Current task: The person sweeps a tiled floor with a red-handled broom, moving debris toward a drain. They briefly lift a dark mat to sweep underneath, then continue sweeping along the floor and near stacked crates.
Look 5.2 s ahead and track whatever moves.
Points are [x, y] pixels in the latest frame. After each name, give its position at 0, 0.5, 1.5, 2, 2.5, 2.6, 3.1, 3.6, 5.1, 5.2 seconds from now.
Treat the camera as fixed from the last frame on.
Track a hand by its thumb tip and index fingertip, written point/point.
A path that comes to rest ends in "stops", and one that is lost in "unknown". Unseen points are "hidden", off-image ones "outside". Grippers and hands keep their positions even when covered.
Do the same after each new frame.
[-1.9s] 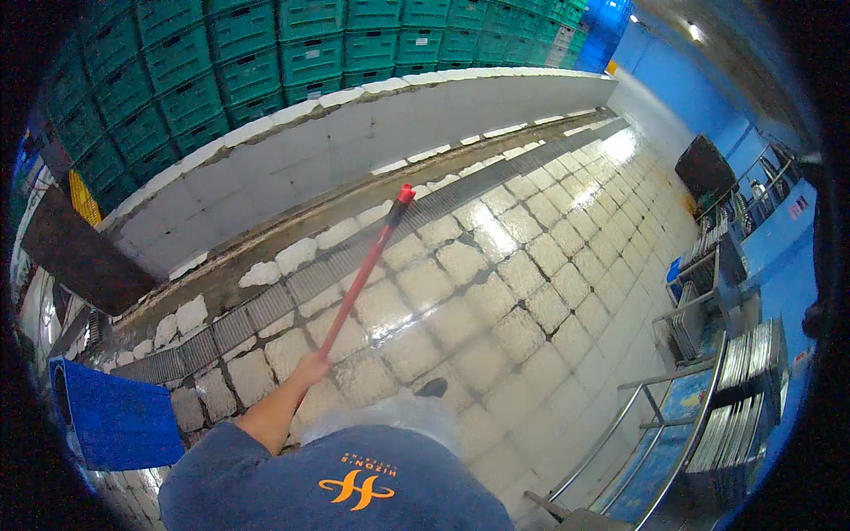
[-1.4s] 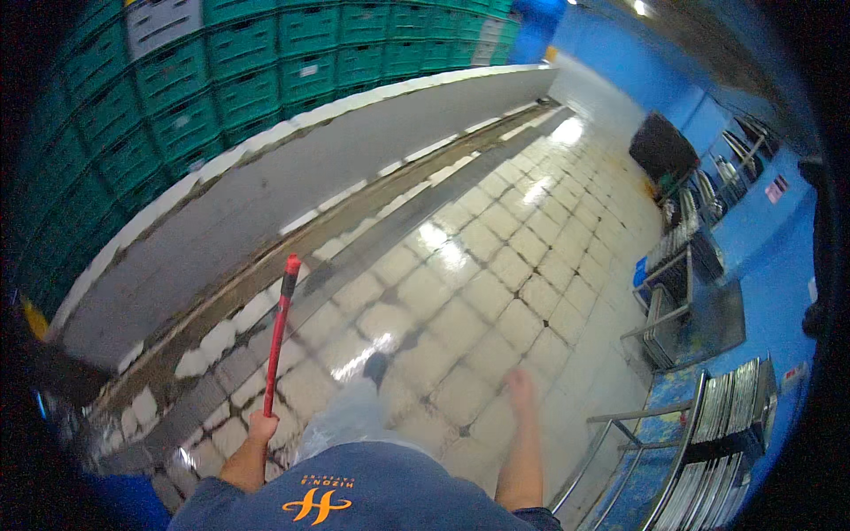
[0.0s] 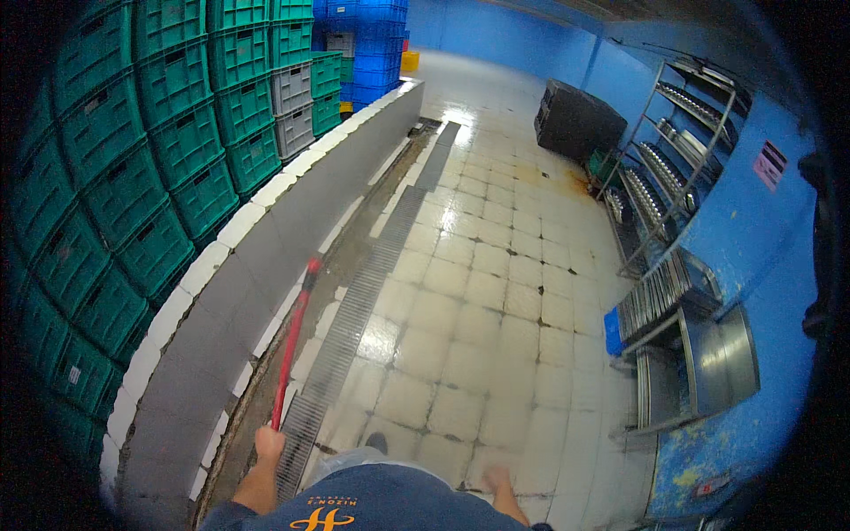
red-handled broom: [279, 401] [358, 256] [391, 92] [410, 104] [428, 81] [433, 78] [440, 71] [440, 65] [461, 81] [454, 87]
left hand: [276, 434]/[275, 434] [358, 281]/[355, 285] [399, 99]/[399, 103] [403, 98]/[400, 100] [423, 77]/[422, 77] [427, 72]/[426, 73] [433, 63]/[432, 65] [435, 60]/[432, 61] [465, 63]/[464, 62] [456, 71]/[454, 72]
right hand: [482, 469]/[482, 471] [496, 404]/[497, 408] [509, 251]/[508, 254] [503, 157]/[503, 159] [509, 164]/[510, 167] [509, 164]/[510, 167] [483, 123]/[484, 126] [452, 109]/[452, 112] [445, 96]/[443, 96] [443, 98]/[440, 97]

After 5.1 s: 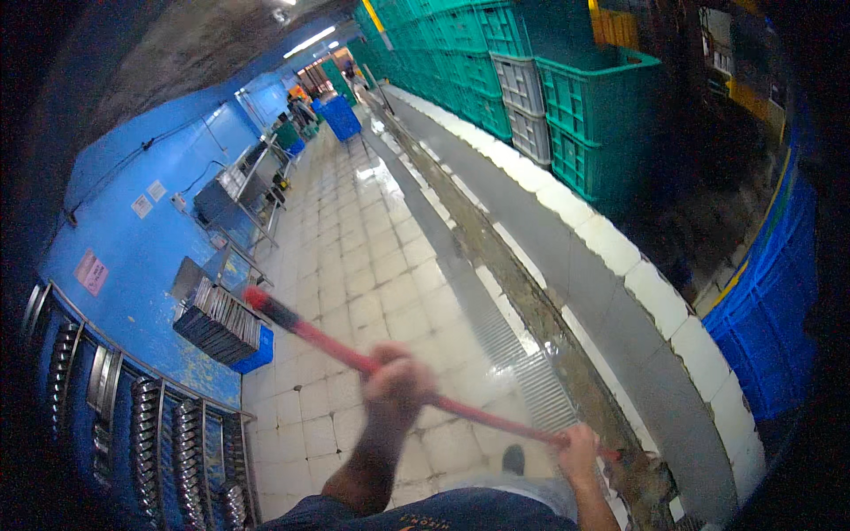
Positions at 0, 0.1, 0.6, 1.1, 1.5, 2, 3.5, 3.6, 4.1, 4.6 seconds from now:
red-handled broom: [458, 409] [492, 412] [504, 382] [538, 402] [525, 384] [544, 390] [542, 374] [554, 364] [521, 345] [460, 304]
left hand: [404, 370]/[403, 359] [471, 383]/[473, 375] [473, 462]/[482, 437] [401, 303]/[410, 307] [312, 438]/[330, 433] [402, 395]/[435, 403] [339, 230]/[370, 217] [404, 225]/[416, 222] [385, 198]/[396, 145] [283, 235]/[286, 223]
right hand: [557, 446]/[562, 438] [565, 445]/[572, 434] [505, 379]/[500, 363] [531, 417]/[529, 411] [506, 389]/[500, 379] [534, 388]/[529, 380] [529, 367]/[533, 362] [534, 368]/[537, 362] [510, 342]/[510, 336] [473, 312]/[473, 304]

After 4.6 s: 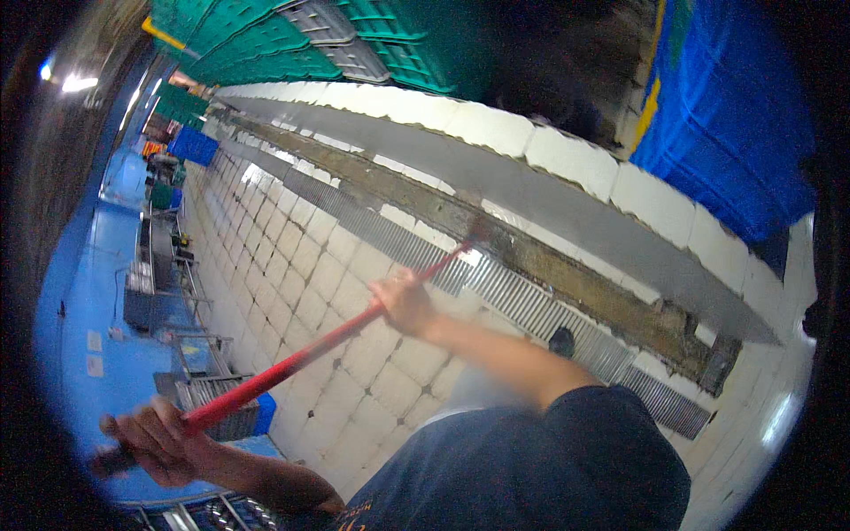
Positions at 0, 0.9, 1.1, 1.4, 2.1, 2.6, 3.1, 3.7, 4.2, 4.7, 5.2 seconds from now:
red-handled broom: [343, 332] [271, 279] [257, 246] [246, 225] [242, 210] [212, 207] [205, 189] [211, 153] [210, 146] [202, 168] [192, 172]
left hand: [137, 434]/[131, 420] [159, 287]/[161, 286] [164, 269]/[167, 275] [135, 235]/[135, 233] [151, 212]/[153, 210] [128, 222]/[135, 229] [144, 210]/[144, 203] [148, 162]/[153, 166] [166, 148]/[169, 155] [162, 161]/[163, 161] [146, 177]/[146, 177]
right hand: [382, 298]/[376, 290] [334, 272]/[332, 269] [311, 240]/[308, 236] [288, 235]/[288, 235] [285, 227]/[285, 225] [255, 217]/[252, 214] [245, 194]/[245, 193] [240, 164]/[241, 165] [235, 153]/[236, 153] [240, 171]/[240, 171] [225, 178]/[224, 176]

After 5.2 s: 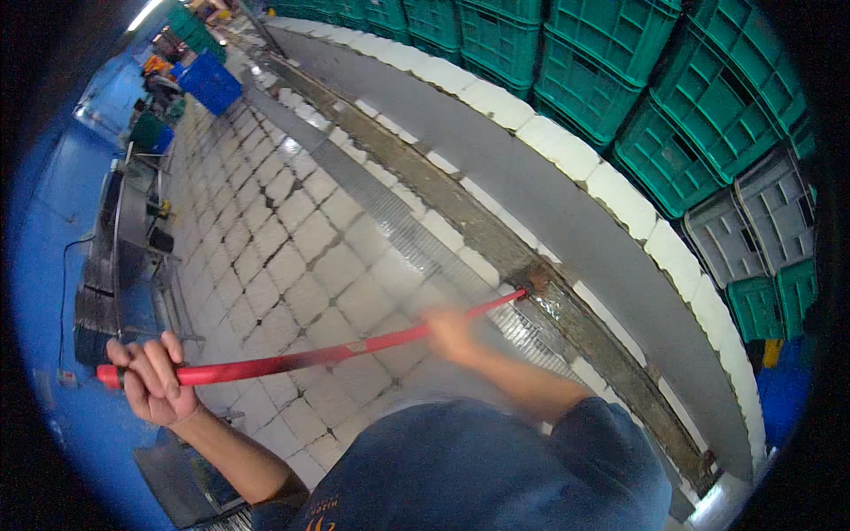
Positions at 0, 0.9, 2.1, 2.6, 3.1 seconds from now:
red-handled broom: [369, 345] [300, 182] [248, 97] [229, 112] [230, 95]
left hand: [131, 376]/[130, 363] [161, 150]/[163, 159] [148, 51]/[157, 49] unknown
right hand: [430, 328]/[425, 320] [353, 213]/[348, 202] [268, 127]/[269, 120] [252, 111]/[252, 103] [264, 117]/[265, 111]

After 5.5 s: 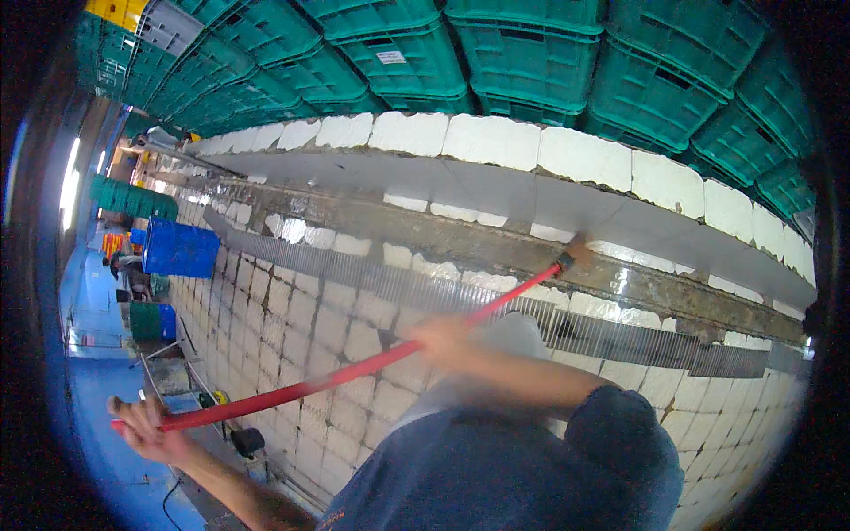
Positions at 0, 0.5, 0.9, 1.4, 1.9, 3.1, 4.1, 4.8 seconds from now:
red-handled broom: [365, 366] [338, 403] [337, 380] [282, 380] [248, 318] [187, 241] [178, 257] [174, 249]
right hand: [409, 345]/[410, 336] [388, 366]/[387, 359] [428, 324]/[425, 320] [360, 340]/[358, 338] [309, 289]/[309, 287] [233, 241]/[233, 240] [222, 259]/[222, 255] [231, 252]/[231, 250]

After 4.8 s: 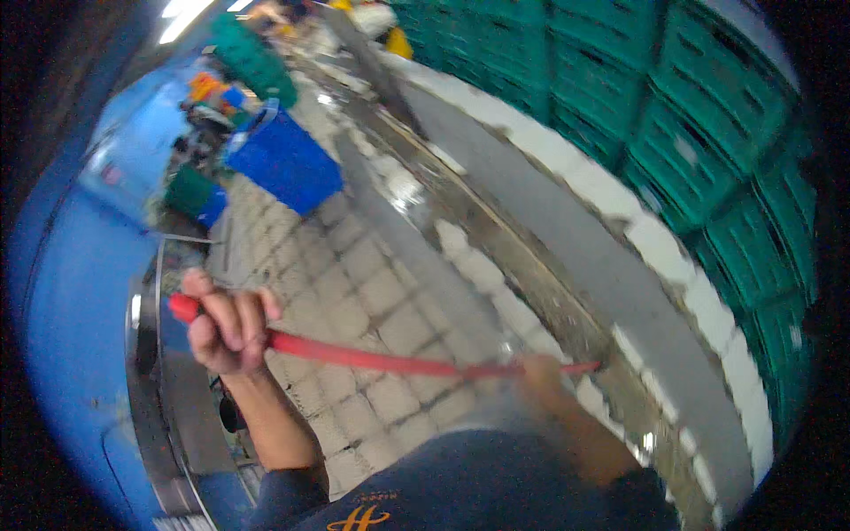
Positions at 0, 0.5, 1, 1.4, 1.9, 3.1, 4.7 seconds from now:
red-handled broom: [458, 370] [510, 276] [451, 248] [416, 211] [398, 167] [418, 244] [417, 222]
left hand: [195, 326]/[202, 276] [480, 287]/[456, 255] [148, 81]/[167, 65] [288, 120]/[284, 136] [340, 126]/[344, 131] [150, 113]/[157, 102] [211, 115]/[223, 102]
right hand: [516, 374]/[512, 366] [503, 287]/[503, 277] [460, 286]/[461, 279] [461, 250]/[462, 249] [414, 185]/[422, 186] [454, 280]/[457, 272] [464, 270]/[464, 264]

